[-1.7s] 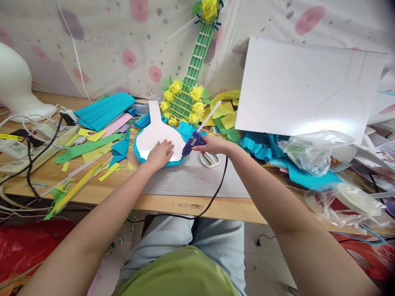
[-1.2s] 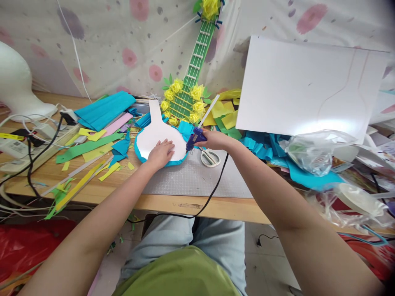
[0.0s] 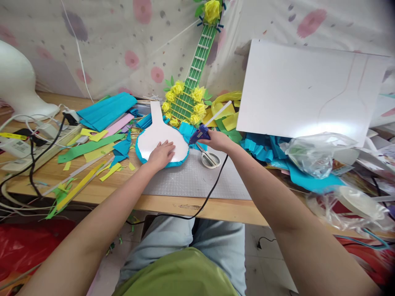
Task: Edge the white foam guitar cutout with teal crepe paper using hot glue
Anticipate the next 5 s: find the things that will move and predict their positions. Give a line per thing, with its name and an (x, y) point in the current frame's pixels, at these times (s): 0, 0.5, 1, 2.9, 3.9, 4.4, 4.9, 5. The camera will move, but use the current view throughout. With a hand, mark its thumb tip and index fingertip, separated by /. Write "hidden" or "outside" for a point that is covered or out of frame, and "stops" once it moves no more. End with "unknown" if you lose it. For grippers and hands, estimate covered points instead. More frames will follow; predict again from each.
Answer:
blue hot glue gun: (201, 134) (200, 134) (207, 132) (227, 149) stops
right hand: (198, 141)/(204, 138) (198, 141)/(205, 139) (205, 138)/(209, 138) (188, 143)/(186, 151) (188, 142)/(187, 151) (186, 148)/(186, 152) unknown

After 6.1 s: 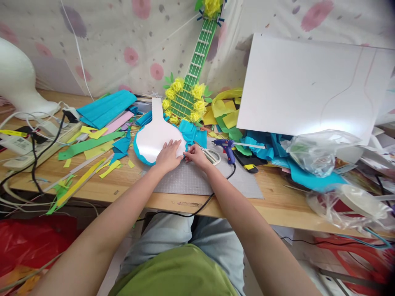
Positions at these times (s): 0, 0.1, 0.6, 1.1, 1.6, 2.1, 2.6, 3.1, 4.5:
white foam guitar cutout with teal edging: (159, 138) (159, 138) (159, 138) (159, 138) (159, 138) (159, 138) (159, 138) (161, 139) (180, 140)
left hand: (181, 156)/(180, 141) (181, 156)/(181, 141) (183, 154)/(178, 139) (182, 153)/(178, 139) (169, 137)/(170, 139) (172, 155)/(173, 149) (170, 151)/(171, 144) (141, 130)/(140, 138) (171, 126)/(180, 117)
right hand: (182, 152)/(191, 150) (182, 151)/(191, 150) (183, 149)/(190, 149) (186, 144)/(189, 148) (193, 144)/(196, 152) (178, 157)/(184, 154) (192, 143)/(193, 149) (190, 144)/(192, 140) (181, 158)/(185, 166)

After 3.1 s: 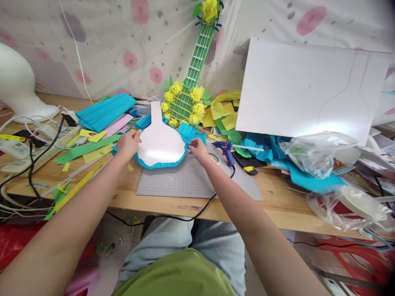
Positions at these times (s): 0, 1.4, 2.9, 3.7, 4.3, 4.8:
blue hot glue gun: (225, 148) (225, 148) (205, 144) (193, 145) (200, 139) (208, 136)
white foam guitar cutout with teal edging: (160, 141) (180, 143) (175, 142) stops
left hand: (140, 133)/(139, 141) (170, 128)/(179, 119) (185, 163)/(182, 161) (182, 163)/(182, 162) (180, 163)/(181, 163) (178, 161)/(180, 159)
right hand: (189, 147)/(191, 143) (180, 160)/(184, 168) (201, 150)/(208, 154) (190, 153)/(203, 152) (197, 148)/(211, 147) (206, 143)/(212, 145)

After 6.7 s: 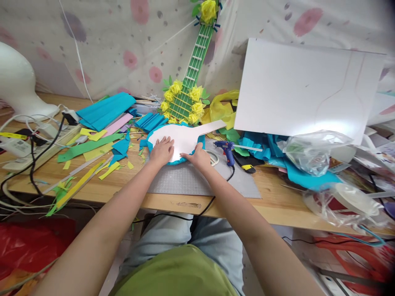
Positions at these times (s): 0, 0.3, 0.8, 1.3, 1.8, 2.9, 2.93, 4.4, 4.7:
white foam guitar cutout with teal edging: (177, 141) (176, 141) (177, 141) (177, 142) (178, 141) (178, 141) (178, 141) (168, 142) (165, 142)
left hand: (173, 147)/(174, 141) (172, 147)/(174, 141) (173, 147)/(175, 141) (177, 148)/(175, 141) (183, 161)/(174, 140) (183, 155)/(173, 140) (183, 155)/(173, 140) (181, 156)/(177, 140) (181, 158)/(177, 142)
right hand: (183, 152)/(195, 149) (181, 158)/(194, 151) (186, 151)/(196, 150) (185, 152)/(196, 150) (184, 157)/(195, 151) (185, 152)/(194, 150) (186, 151)/(195, 150) (186, 145)/(187, 143) (199, 151)/(202, 155)

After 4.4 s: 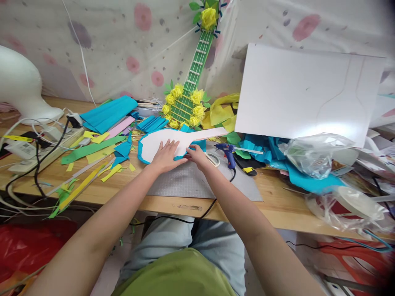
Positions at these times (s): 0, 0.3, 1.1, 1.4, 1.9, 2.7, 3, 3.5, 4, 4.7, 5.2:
blue hot glue gun: (228, 150) (228, 150) (217, 149) (211, 148) (192, 148) (196, 144) (198, 142) (199, 141) (225, 146) (229, 153) (229, 153)
left hand: (183, 159)/(178, 142) (182, 160)/(178, 145) (181, 160)/(177, 145) (185, 165)/(177, 145) (185, 165)/(177, 145) (185, 160)/(176, 145) (180, 153)/(176, 145) (178, 153)/(176, 146) (177, 153)/(175, 146) (184, 158)/(176, 145) (182, 163)/(177, 145)
right hand: (187, 148)/(188, 146) (200, 154)/(203, 157) unknown

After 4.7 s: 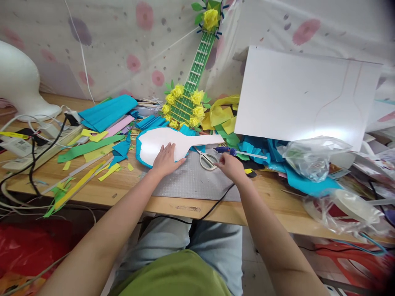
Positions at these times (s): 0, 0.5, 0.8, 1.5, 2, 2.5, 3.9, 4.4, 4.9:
left hand: (183, 158)/(175, 145) (181, 164)/(176, 145) (176, 163)/(173, 145) (174, 164)/(172, 147) (174, 165)/(172, 147) (174, 164)/(173, 147) (176, 161)/(173, 149) (172, 156)/(172, 148) (167, 149)/(167, 152)
right hand: (215, 163)/(220, 162) (190, 157)/(188, 153) (185, 157)/(185, 153) (179, 155)/(180, 155) (178, 154)/(182, 149) (178, 159)/(184, 151) (177, 156)/(184, 152) (184, 150)/(184, 153) (170, 161)/(179, 159)

